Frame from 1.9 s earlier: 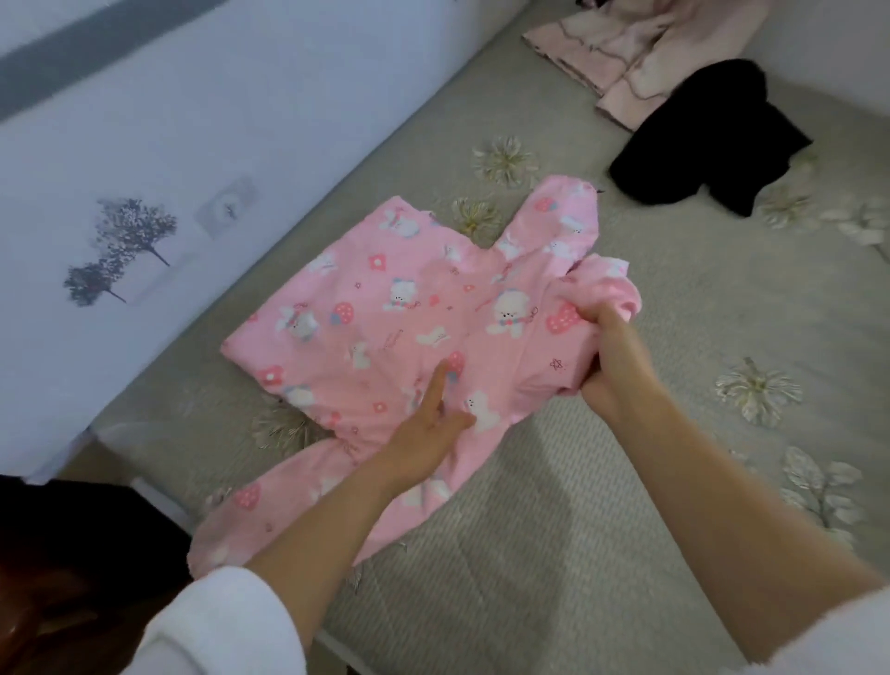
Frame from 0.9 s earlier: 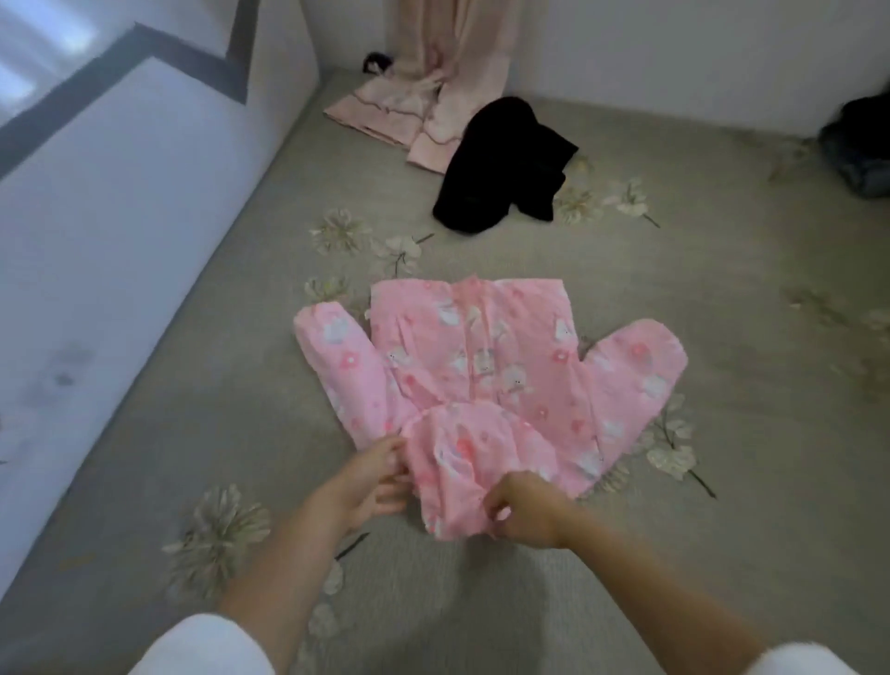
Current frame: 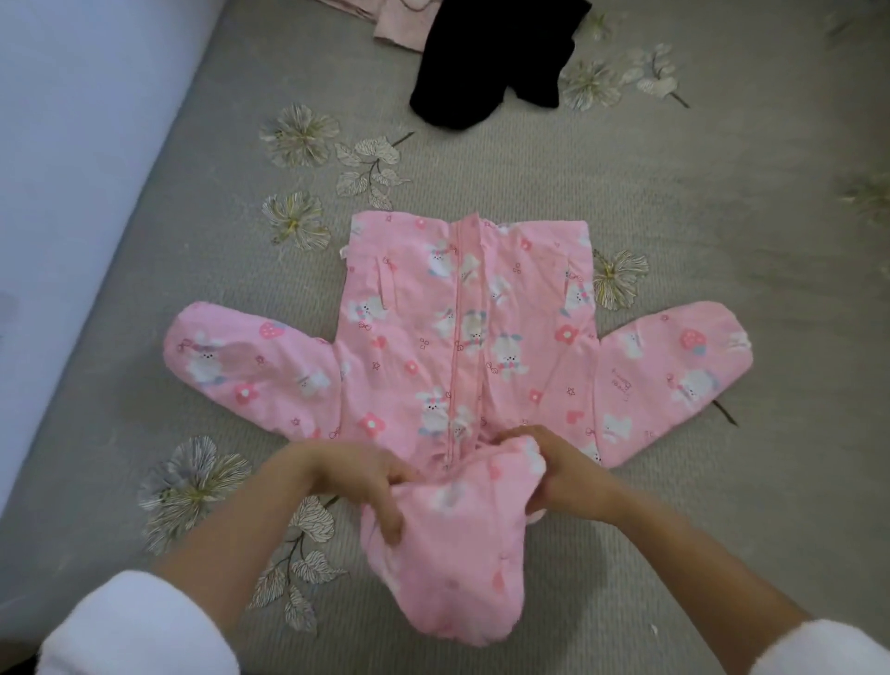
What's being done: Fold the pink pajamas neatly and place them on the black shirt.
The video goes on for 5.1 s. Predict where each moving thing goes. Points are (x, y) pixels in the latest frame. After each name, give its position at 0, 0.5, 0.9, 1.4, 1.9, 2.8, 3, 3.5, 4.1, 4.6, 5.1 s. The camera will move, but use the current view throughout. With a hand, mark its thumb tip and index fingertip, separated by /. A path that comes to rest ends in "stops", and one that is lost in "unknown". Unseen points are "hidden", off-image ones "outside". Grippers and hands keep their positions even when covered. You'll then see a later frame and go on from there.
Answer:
pink patterned pajama top: (466, 376) (468, 350) (467, 349) (464, 349) (460, 352) (453, 364) (451, 363) (459, 360) (462, 359) (465, 443) (485, 461)
left hand: (394, 545)/(426, 526) (487, 424)/(469, 358) (508, 423)/(511, 363) (518, 410)/(514, 352) (510, 408)/(510, 354) (280, 385)/(269, 392) (329, 358)/(314, 325) (443, 373)/(440, 329) (393, 500)/(433, 433) (374, 503)/(414, 493) (414, 429)/(424, 368)
right hand: (516, 510)/(490, 462) (495, 451)/(506, 408) (533, 415)/(531, 394) (673, 369)/(682, 367) (525, 349)/(522, 322) (440, 403)/(479, 334) (440, 401)/(479, 332) (476, 382)/(494, 340) (510, 504)/(489, 418) (545, 517)/(545, 502) (554, 434)/(551, 419)

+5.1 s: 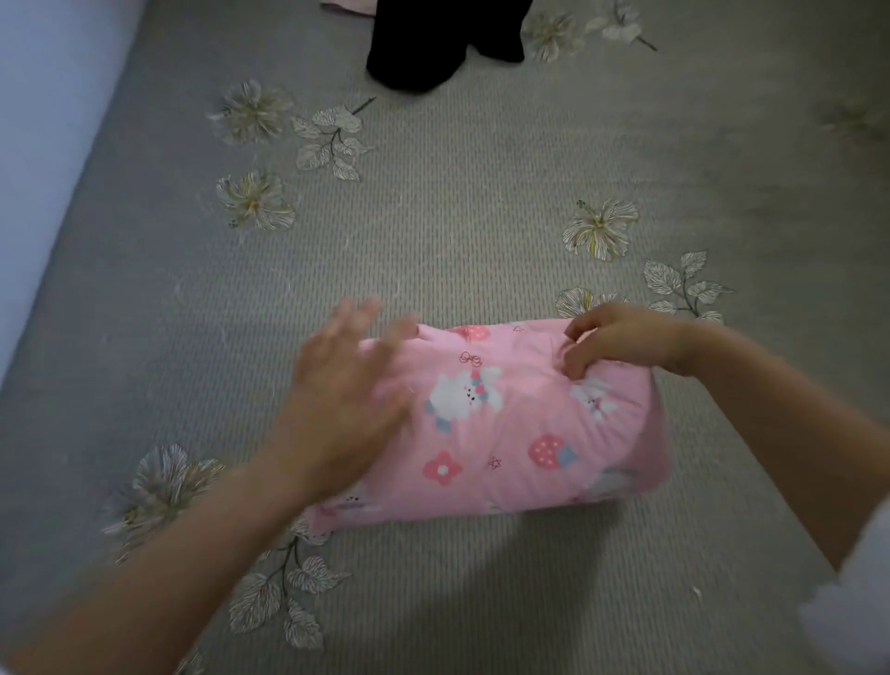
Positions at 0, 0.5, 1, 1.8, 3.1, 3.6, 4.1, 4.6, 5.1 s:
pink patterned pajama top: (494, 420) (480, 413) (471, 417) (548, 404) hidden hidden hidden outside outside
left hand: (409, 390)/(412, 323) (465, 421)/(463, 364) (384, 385)/(378, 339) (377, 341)/(363, 322) unknown
right hand: (569, 379)/(561, 369) (545, 366)/(543, 327) (563, 361)/(574, 323) (739, 364)/(765, 391) unknown

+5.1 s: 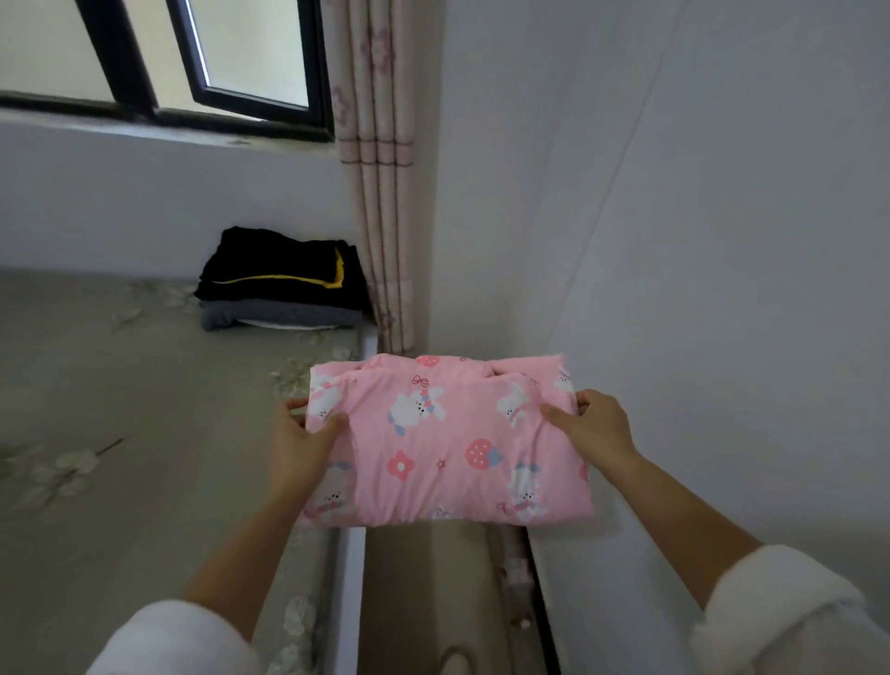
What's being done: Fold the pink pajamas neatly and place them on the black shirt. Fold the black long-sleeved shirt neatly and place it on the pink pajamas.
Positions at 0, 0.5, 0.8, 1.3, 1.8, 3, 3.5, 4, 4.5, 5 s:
pink patterned pajama top: (445, 441) (370, 292) (318, 250) (273, 227) (274, 235) (269, 237) (269, 237) hidden hidden hidden
left hand: (344, 412)/(314, 403) (289, 279)/(267, 281) (250, 236)/(236, 236) (213, 194)/(198, 193) (254, 227)/(243, 222) (246, 243)/(232, 238) (113, 495)/(52, 507) unknown
right hand: (541, 408)/(561, 415) (432, 267)/(449, 270) (371, 230)/(382, 232) (320, 216)/(327, 221) (306, 217)/(312, 208) (296, 249)/(290, 240) (182, 446)/(150, 426) unknown

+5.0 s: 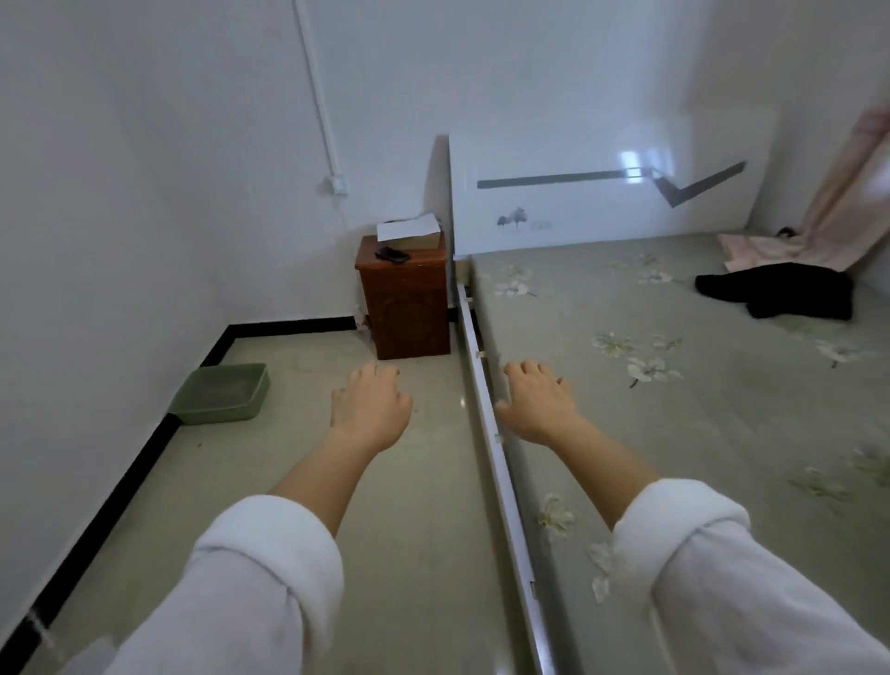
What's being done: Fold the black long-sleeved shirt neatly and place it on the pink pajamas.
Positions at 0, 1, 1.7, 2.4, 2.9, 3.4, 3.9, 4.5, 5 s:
black long-sleeved shirt: (786, 291) (786, 291) (786, 291) (786, 291) (786, 291) (715, 298) (630, 316) (581, 359) (569, 326)
left hand: (397, 389)/(392, 372) (550, 230)/(553, 221) (582, 233)/(587, 231) (627, 281)/(632, 272) (633, 279)/(638, 271) (631, 286)/(637, 274) (592, 293)/(607, 286) (586, 320)/(598, 321) (547, 304)/(547, 310)
right hand: (499, 399)/(507, 372) (597, 242)/(615, 236) (610, 249)/(628, 251) (632, 291)/(651, 294) (690, 287)/(712, 287) (640, 295)/(642, 298) (578, 312)/(584, 314) (591, 352)/(601, 361) (562, 319)/(564, 318)

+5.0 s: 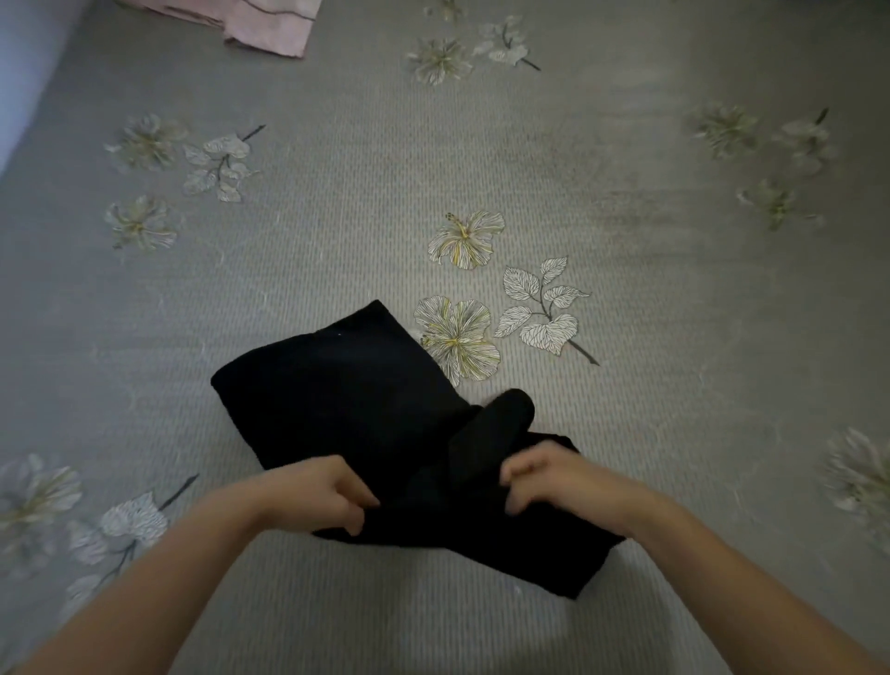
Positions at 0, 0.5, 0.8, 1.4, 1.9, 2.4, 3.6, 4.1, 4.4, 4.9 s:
black long-sleeved shirt: (417, 445) (424, 463) (422, 517) (450, 410) (481, 367) (471, 375) (443, 366) (423, 370) (386, 360) (437, 281)
left hand: (364, 524)/(388, 527) (455, 438)/(461, 414) (351, 553)/(326, 540) (277, 451)/(246, 453) (353, 440)/(356, 365) (369, 391)/(363, 385) (432, 481)/(422, 501) (446, 512)/(433, 527) (279, 431)/(264, 437) unknown
right hand: (502, 510)/(511, 505) (490, 490)/(483, 478) (532, 572)/(540, 593) (673, 332)/(640, 354) (624, 421)/(623, 435) (644, 448)/(649, 495) (549, 429)/(554, 423) (571, 402)/(573, 401) (650, 300)/(635, 316) unknown

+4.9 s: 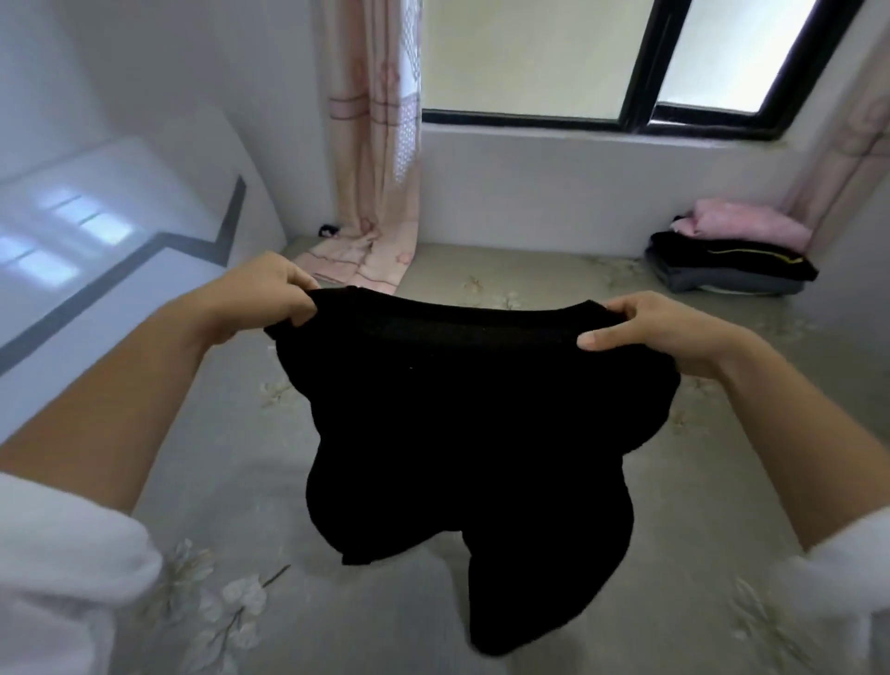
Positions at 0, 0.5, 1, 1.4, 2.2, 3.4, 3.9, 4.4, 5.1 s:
black long-sleeved shirt: (470, 438) (455, 375) (466, 316) (446, 447) (444, 482) (480, 468) (475, 466) (454, 483) (449, 479)
left hand: (291, 319)/(309, 325) (326, 228)/(339, 238) (339, 323)/(350, 314) (341, 538)/(347, 523) (401, 567)/(392, 539) (500, 419)/(504, 408) (498, 389)/(501, 384) (426, 445)/(407, 427) (317, 486)/(290, 478)
right hand: (579, 350)/(571, 345) (605, 272)/(606, 287) (595, 340)/(590, 320) (551, 551)/(551, 522) (538, 563)/(535, 557) (536, 470)/(546, 476) (535, 474)/(541, 463) (504, 506)/(508, 472) (377, 526)/(381, 488)

